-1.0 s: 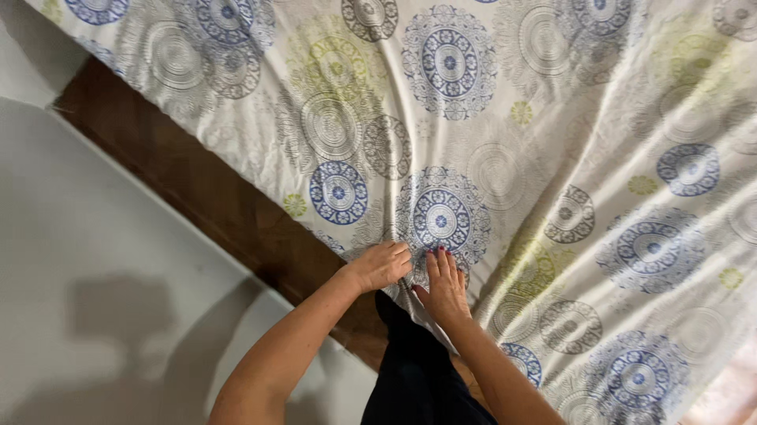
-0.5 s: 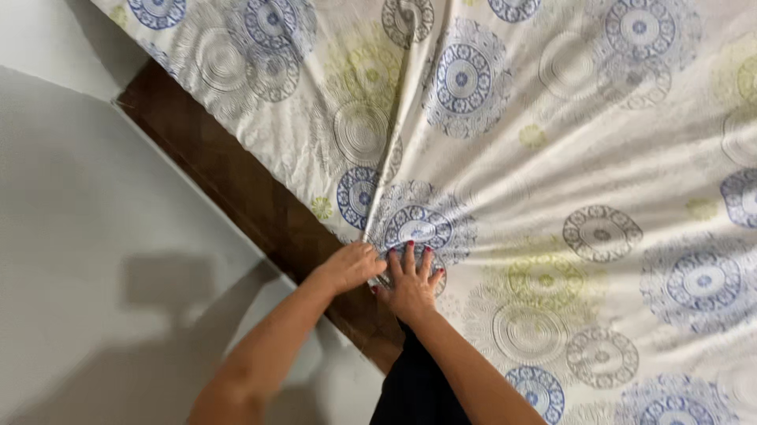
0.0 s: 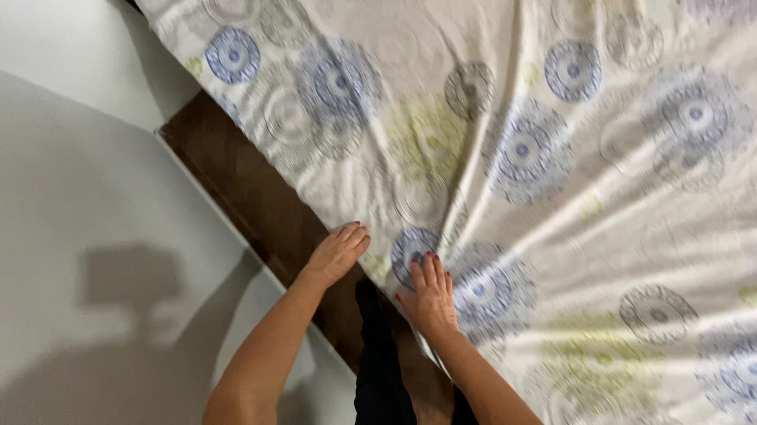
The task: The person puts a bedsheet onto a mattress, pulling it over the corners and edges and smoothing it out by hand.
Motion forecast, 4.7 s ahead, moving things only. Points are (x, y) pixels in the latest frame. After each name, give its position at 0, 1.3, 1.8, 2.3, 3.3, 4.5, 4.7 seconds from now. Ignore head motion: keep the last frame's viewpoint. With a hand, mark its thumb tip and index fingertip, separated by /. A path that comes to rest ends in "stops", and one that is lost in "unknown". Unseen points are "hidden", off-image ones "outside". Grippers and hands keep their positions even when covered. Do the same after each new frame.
white bedsheet with mandala pattern: (544, 171) (490, 119) (497, 54) (428, 23) outside outside outside
left hand: (365, 244)/(370, 239) (274, 200)/(268, 203) (231, 114)/(211, 114) (201, 114)/(188, 107) outside outside outside
right hand: (398, 297)/(412, 262) (320, 250)/(333, 212) (303, 182)/(328, 150) (254, 132)/(282, 99) (169, 71)/(184, 24) outside outside

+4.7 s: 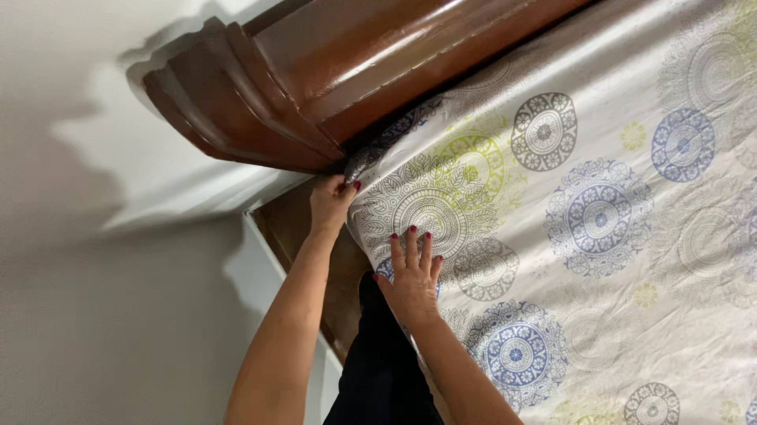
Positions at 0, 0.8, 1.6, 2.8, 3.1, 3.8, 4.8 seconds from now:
white bedsheet with mandala pattern: (585, 224) (574, 218) (534, 198) (688, 274) (700, 336) (720, 352) outside
left hand: (357, 186)/(352, 181) (323, 185)/(330, 188) (362, 189)/(357, 174) (420, 262)/(429, 220) (415, 279)/(423, 231) (441, 386)/(478, 356) outside
right hand: (376, 278)/(396, 236) (382, 265)/(401, 226) (381, 189)/(381, 163) (475, 300)/(499, 271) (451, 393)/(472, 348) outside outside

